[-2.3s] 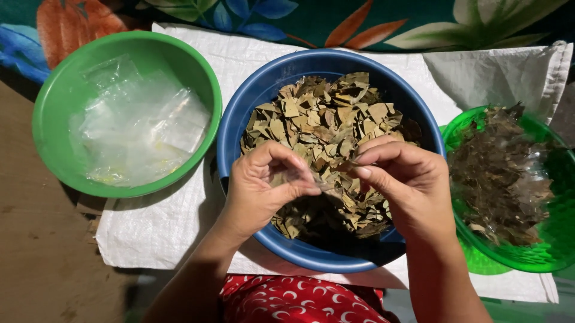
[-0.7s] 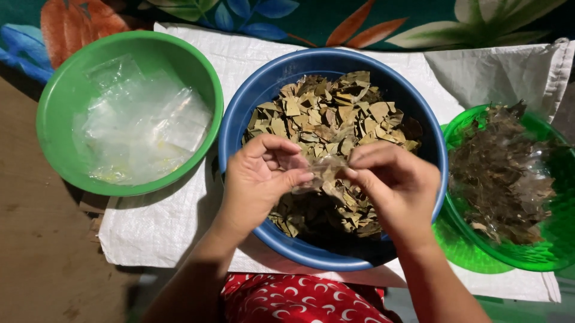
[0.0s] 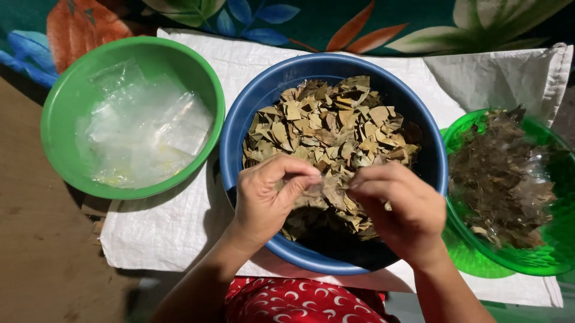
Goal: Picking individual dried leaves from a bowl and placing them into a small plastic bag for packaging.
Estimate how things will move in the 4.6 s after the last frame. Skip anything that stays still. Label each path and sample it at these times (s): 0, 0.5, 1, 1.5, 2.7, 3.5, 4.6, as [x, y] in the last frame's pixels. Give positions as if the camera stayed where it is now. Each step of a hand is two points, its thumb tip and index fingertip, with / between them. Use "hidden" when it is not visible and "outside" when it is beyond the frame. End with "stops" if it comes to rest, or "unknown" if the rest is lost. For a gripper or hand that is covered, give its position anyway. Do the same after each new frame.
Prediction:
small clear plastic bag with leaves: [319, 188] [312, 188] [311, 188] [329, 191] [302, 164] [299, 164] [310, 178]
left hand: [317, 178]/[318, 176] [325, 191]/[310, 171] [329, 203]/[315, 169] [338, 204]/[338, 184] [306, 168]/[314, 162] [303, 171]/[312, 156] [317, 190]/[338, 200]
right hand: [353, 191]/[357, 194] [362, 185]/[367, 180] [342, 198]/[334, 188] [350, 193]/[360, 195] [371, 178]/[357, 172] [377, 120]/[374, 117] [347, 170]/[357, 164]

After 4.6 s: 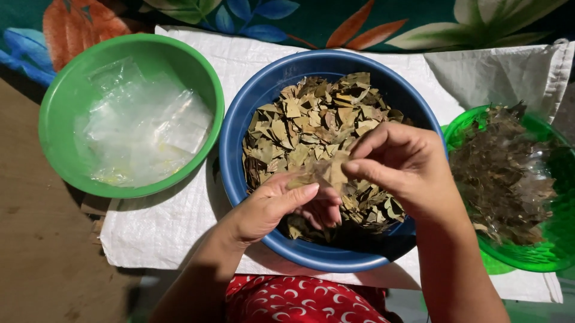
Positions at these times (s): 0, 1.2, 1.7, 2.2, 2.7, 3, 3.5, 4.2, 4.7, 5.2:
small clear plastic bag with leaves: [310, 177] [311, 170] [315, 178] [315, 181] [317, 177] [321, 175] [304, 166] [318, 171] [320, 176] [311, 169]
dried tan leaf piece: [337, 170] [338, 150] [323, 177] [317, 180] hidden hidden hidden hidden hidden hidden
left hand: [317, 189]/[339, 199] [293, 160]/[315, 172] [304, 170]/[324, 169] [329, 191]/[323, 170] [325, 183]/[317, 168] [325, 179]/[322, 166] [296, 163]/[297, 149] [310, 164]/[311, 159] [310, 171]/[312, 167] [299, 164]/[303, 159]
right hand: [347, 168]/[357, 162] [345, 147]/[350, 139] [340, 174]/[332, 168] [332, 178]/[339, 179] [339, 174]/[329, 167] [338, 170]/[340, 176] [311, 206]/[319, 204] [355, 154]/[363, 126] [352, 160]/[348, 145] [335, 184]/[323, 177]

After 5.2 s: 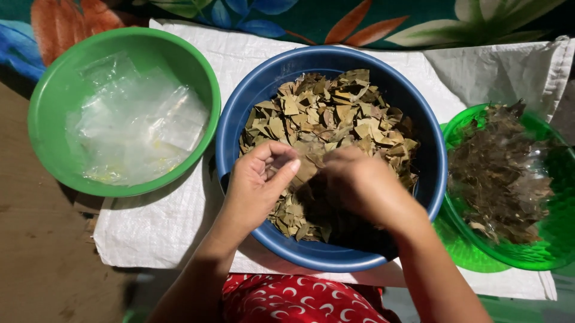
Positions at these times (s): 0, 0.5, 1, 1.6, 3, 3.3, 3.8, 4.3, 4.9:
small clear plastic bag with leaves: [308, 167] [314, 165] [322, 170] [322, 170] [309, 169] [312, 173] [317, 173] [320, 181] [323, 178]
left hand: [296, 162]/[300, 156] [303, 163]/[304, 158] [309, 166]/[309, 166] [307, 165]/[314, 172] [296, 168]/[302, 157] [303, 172]/[305, 158] [299, 167]/[307, 159] [309, 174]/[313, 171] [310, 165]/[317, 165]
right hand: [332, 182]/[321, 175] [358, 137]/[363, 130] [358, 145]/[372, 142] [367, 139]/[382, 138] [346, 174]/[344, 176] [333, 180]/[332, 168] [357, 157]/[350, 149] [353, 165]/[357, 153] [352, 168]/[358, 161]

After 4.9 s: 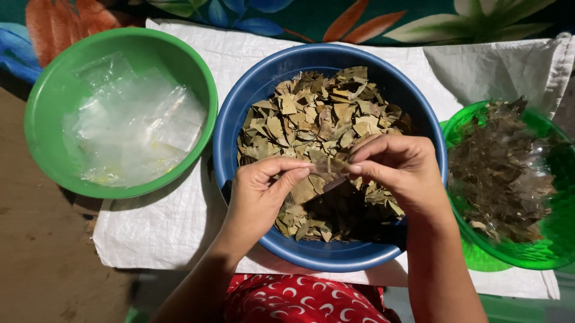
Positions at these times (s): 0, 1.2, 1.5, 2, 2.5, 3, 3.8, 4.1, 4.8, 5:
small clear plastic bag with leaves: [320, 178] [320, 179] [322, 182] [308, 170] [319, 179] [321, 188] [320, 198] stops
small dried leaf piece: hidden hidden hidden hidden [349, 161] [343, 180] [345, 185] [353, 188] hidden hidden
left hand: [307, 166]/[314, 165] [321, 188]/[321, 162] [317, 184]/[317, 179] [306, 172]/[305, 160] [310, 184]/[307, 169] [316, 195]/[318, 175] [316, 191]/[320, 186] [316, 188]/[323, 187] [321, 197]/[331, 187] [320, 194]/[326, 182]
right hand: [349, 167]/[356, 161] [334, 180]/[343, 177] [344, 174]/[338, 172] [347, 168]/[346, 162] [361, 168]/[358, 164] [357, 184]/[353, 183] [362, 190]/[357, 188] [371, 193]/[365, 194] [350, 196]/[353, 197] [336, 192]/[339, 185]

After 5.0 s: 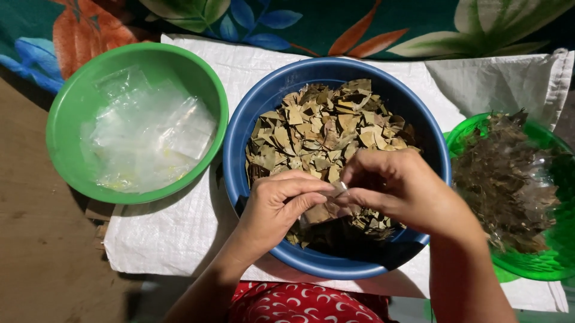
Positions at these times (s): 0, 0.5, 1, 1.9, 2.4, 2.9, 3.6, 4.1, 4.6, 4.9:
small clear plastic bag with leaves: [327, 205] [324, 200] [327, 194] [316, 181] [320, 184] [321, 190] [320, 191] [319, 194] stops
dried greenish leaf piece: hidden hidden hidden hidden [362, 164] [351, 170] [337, 180] hidden hidden hidden
left hand: [327, 200]/[332, 188] [328, 205]/[326, 185] [326, 203]/[319, 160] [312, 181]/[311, 168] [312, 180]/[313, 174] [315, 185]/[318, 178] [313, 183]/[318, 178] [324, 197]/[320, 181] [328, 198]/[322, 182] [329, 205]/[320, 174]
right hand: [342, 198]/[345, 191] [344, 193]/[335, 184] [343, 185]/[352, 182] [344, 204]/[344, 187] [368, 176]/[362, 136] [356, 173]/[361, 171] [345, 187]/[351, 178] [346, 190]/[340, 187] [332, 198]/[330, 196] [341, 193]/[328, 175]

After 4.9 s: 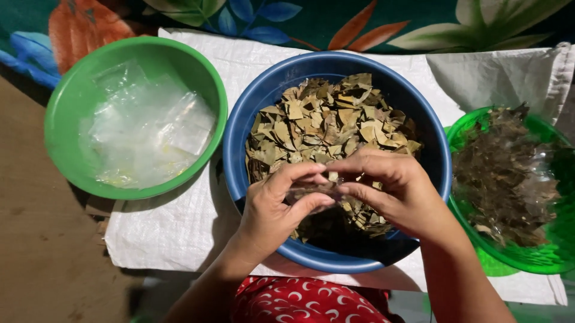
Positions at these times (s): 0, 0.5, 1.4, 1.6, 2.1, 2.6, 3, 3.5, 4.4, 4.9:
small clear plastic bag with leaves: [314, 191] [316, 195] [479, 127] [486, 128] [480, 151] hidden hidden hidden hidden hidden
empty clear plastic bag: hidden hidden hidden hidden hidden hidden hidden hidden [145, 97] [123, 78]
left hand: [329, 201]/[319, 169] [330, 207]/[320, 165] [335, 206]/[330, 167] [333, 203]/[332, 171] [329, 202]/[330, 173] [330, 201]/[328, 173] [325, 193]/[324, 170] [322, 187]/[322, 170] [133, 101]/[143, 107] [153, 64]/[112, 68]
right hand: [341, 188]/[327, 171] [337, 195]/[322, 190] [503, 137]/[512, 135] [500, 131]/[507, 137] [492, 167]/[493, 165] [473, 156]/[471, 157] [449, 143]/[452, 134] [338, 174]/[336, 174] [353, 187]/[351, 184] [348, 190]/[348, 194]

